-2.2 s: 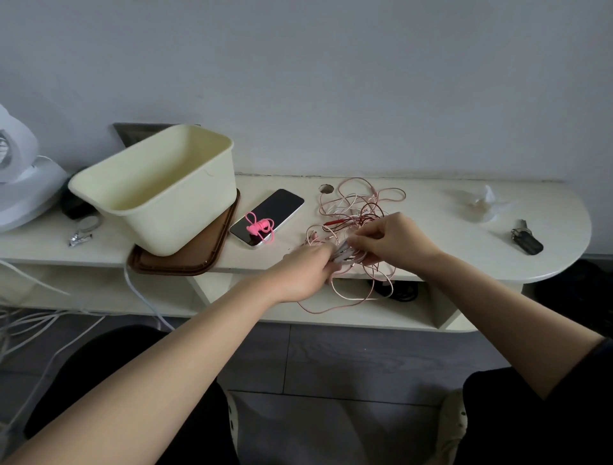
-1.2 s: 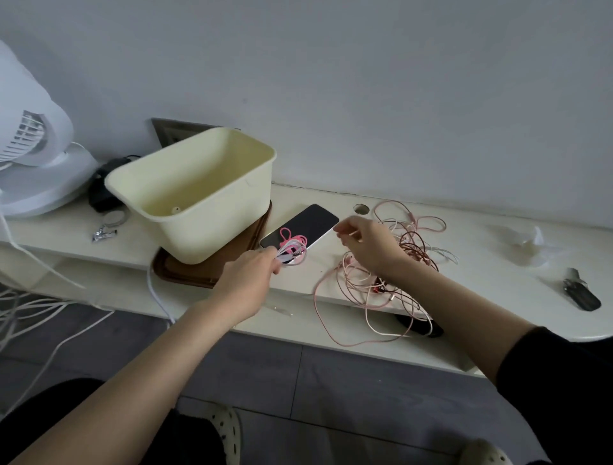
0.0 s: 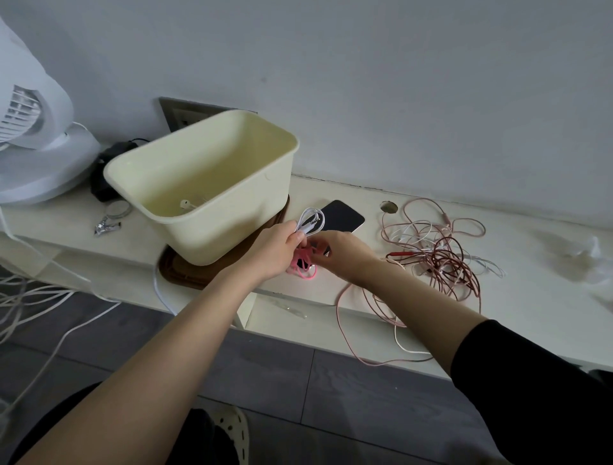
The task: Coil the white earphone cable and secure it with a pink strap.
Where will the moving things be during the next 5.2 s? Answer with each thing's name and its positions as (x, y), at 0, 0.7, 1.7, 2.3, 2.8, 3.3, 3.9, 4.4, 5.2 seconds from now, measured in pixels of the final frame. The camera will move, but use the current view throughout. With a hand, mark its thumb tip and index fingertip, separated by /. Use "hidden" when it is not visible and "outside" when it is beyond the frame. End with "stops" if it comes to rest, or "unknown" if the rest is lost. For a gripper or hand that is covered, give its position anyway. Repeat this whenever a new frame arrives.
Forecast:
coiled white earphone cable: (309, 221) (313, 227) (313, 226) (301, 217) (309, 202) (340, 222) hidden hidden (414, 302)
pink strap: (306, 258) (310, 256) (330, 252) (339, 292) (356, 275) (344, 217) (378, 249) (406, 271) (407, 282)
left hand: (298, 231)/(299, 248) (302, 234)/(296, 248) (302, 234)/(307, 251) (294, 224)/(302, 238) (301, 207)/(309, 224) (340, 223)/(337, 250) (393, 261)/(393, 288) (414, 287)/(405, 299) (400, 300)/(392, 301)
right hand: (303, 253)/(303, 253) (317, 260)/(315, 253) (342, 233)/(337, 243) (326, 252)/(328, 256) (354, 231)/(339, 227) (350, 221)/(342, 220) (391, 268)/(401, 263) (412, 267)/(415, 264) (415, 281)/(427, 299)

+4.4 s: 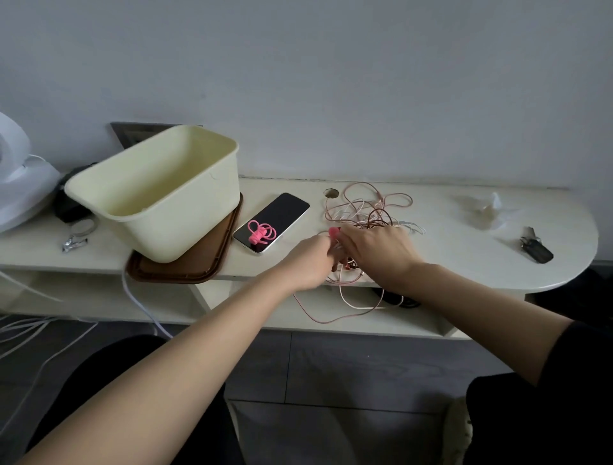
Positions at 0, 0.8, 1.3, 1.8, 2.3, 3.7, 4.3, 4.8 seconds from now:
coiled white earphone cable: hidden (344, 259) (357, 264) (351, 263) (346, 269) (346, 287) (346, 291) (346, 295)
pink strap: (333, 234) (337, 244) (345, 248) hidden hidden hidden (344, 301) (353, 304)
left hand: (341, 246)/(337, 258) (335, 260)/(331, 264) (321, 268)/(342, 258) (322, 267)/(335, 257) (339, 268)/(338, 259) (353, 297)/(340, 297) (331, 289)/(343, 292) (360, 311)/(356, 301)
right hand: (333, 228)/(342, 229) (338, 239)/(353, 254) (349, 241)/(347, 242) (348, 259)/(343, 254) (357, 257)/(341, 253) (347, 273)/(334, 270) (353, 276)/(342, 281) (356, 282)/(344, 286)

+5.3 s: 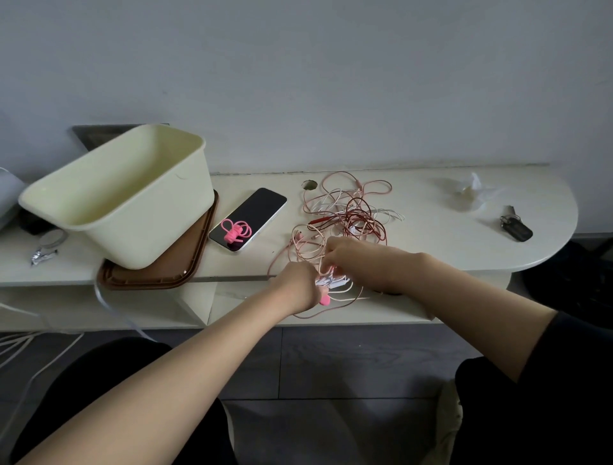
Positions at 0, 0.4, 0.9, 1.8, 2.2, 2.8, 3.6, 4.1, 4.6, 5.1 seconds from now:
coiled white earphone cable: (331, 282) (325, 268) (316, 247) (353, 251) (332, 261) (315, 261) (309, 251) (309, 248) (317, 225) (311, 224)
pink strap: (325, 297) (321, 277) (327, 245) (329, 270) (331, 254) (327, 241) (322, 238) (319, 236) (322, 228) (322, 234)
left hand: (325, 293)/(319, 290) (315, 273)/(315, 285) (327, 240)/(332, 248) (340, 255)/(334, 274) (335, 250)/(333, 274) (331, 243)/(329, 258) (321, 239)/(327, 240) (317, 238)/(321, 240) (322, 228)/(327, 237) (317, 210)/(324, 217)
right hand: (344, 266)/(321, 272) (323, 252)/(310, 252) (328, 245)/(329, 249) (341, 252)/(338, 245) (337, 245)/(318, 240) (332, 231)/(318, 222) (331, 231)/(318, 228) (327, 231)/(317, 229) (317, 228)/(322, 240) (321, 231)/(327, 241)

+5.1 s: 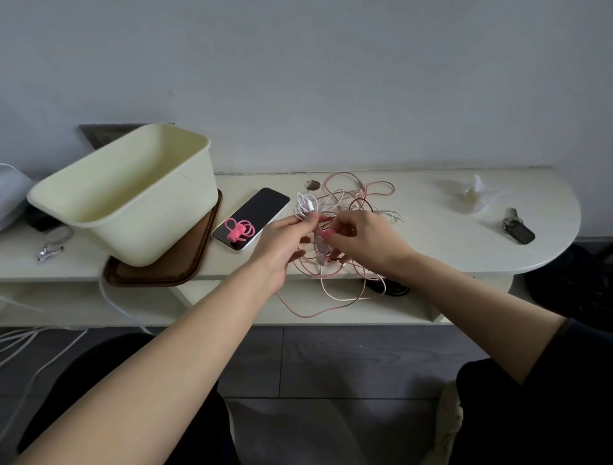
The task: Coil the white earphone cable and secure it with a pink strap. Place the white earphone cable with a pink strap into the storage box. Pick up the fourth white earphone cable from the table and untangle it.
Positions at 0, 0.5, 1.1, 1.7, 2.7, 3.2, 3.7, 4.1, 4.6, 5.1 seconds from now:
coiled white earphone cable: (314, 224) (322, 222) (321, 232) (284, 219) (137, 178) hidden hidden hidden hidden hidden
pink strap: (325, 234) (325, 226) (322, 231) (286, 221) (142, 181) hidden hidden hidden hidden hidden
left hand: (319, 210)/(326, 217) (327, 228)/(336, 229) (325, 224)/(332, 238) (250, 216)/(250, 206) (110, 227)/(117, 216) (109, 218)/(120, 203) (239, 215)/(246, 208) (297, 267)/(289, 244) (272, 241)/(286, 223) (309, 223)/(314, 209)
right hand: (324, 231)/(329, 241) (328, 222)/(329, 232) (327, 225)/(327, 230) (291, 213)/(289, 215) (141, 173)/(146, 173) (151, 156)/(158, 160) (311, 206)/(309, 202) (340, 268)/(330, 238) (348, 243)/(336, 226) (350, 205)/(336, 208)

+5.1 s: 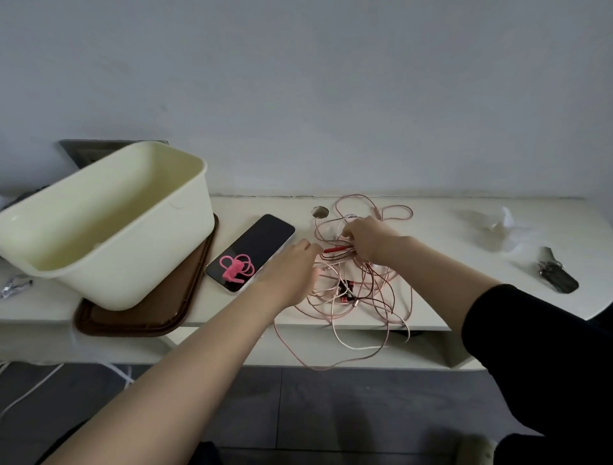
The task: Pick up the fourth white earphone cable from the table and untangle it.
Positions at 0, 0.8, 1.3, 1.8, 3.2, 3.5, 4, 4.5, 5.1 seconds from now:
loose white earphone cable: (340, 237) (363, 226) (357, 234) (340, 231) (357, 231) (343, 217) (340, 228) (314, 251) (336, 255)
left hand: (317, 261)/(322, 244) (322, 266)/(335, 248) (336, 231)/(327, 215) (319, 181)/(338, 196) (219, 220)/(246, 237) (219, 254)/(229, 281) (261, 193)/(281, 207) (292, 260)/(292, 253) (328, 281)/(327, 294)
right hand: (363, 239)/(347, 240) (374, 192)/(364, 201) (353, 182)/(347, 202) (379, 223)/(349, 194) (375, 193)/(364, 207) (367, 170)/(352, 183) (354, 243)/(355, 259) (326, 243)/(327, 263) (349, 215)/(341, 227)

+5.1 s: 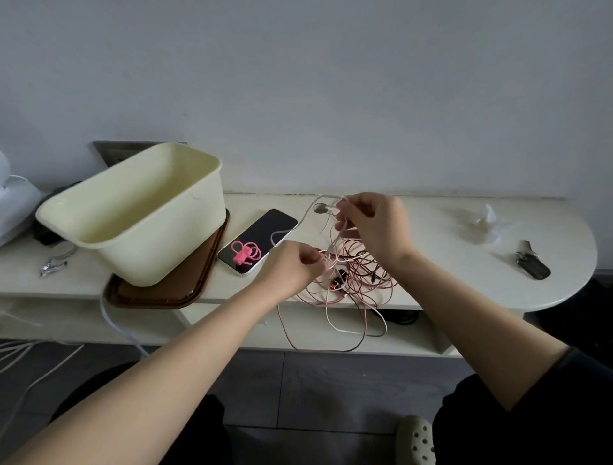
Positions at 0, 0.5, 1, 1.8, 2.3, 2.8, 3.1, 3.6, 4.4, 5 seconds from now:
loose white earphone cable: (332, 240) (316, 241) (331, 238) (313, 219) (316, 220) (333, 228) (328, 230) (323, 232) (316, 241) (319, 250)
left hand: (324, 260)/(323, 272) (322, 244)/(321, 255) (306, 269)/(313, 271) (269, 195)/(284, 207) (286, 207)/(300, 221) (272, 209)/(282, 221) (321, 247)/(320, 225) (318, 242)/(315, 252) (316, 259)/(304, 259) (309, 272)/(300, 259)
right hand: (342, 203)/(336, 213) (316, 242)/(316, 247) (355, 193)/(344, 194) (342, 256)/(340, 261) (327, 255)/(325, 233) (350, 205)/(339, 214) (334, 198)/(324, 209) (344, 191)/(330, 205) (338, 208)/(327, 220) (343, 205)/(332, 218)

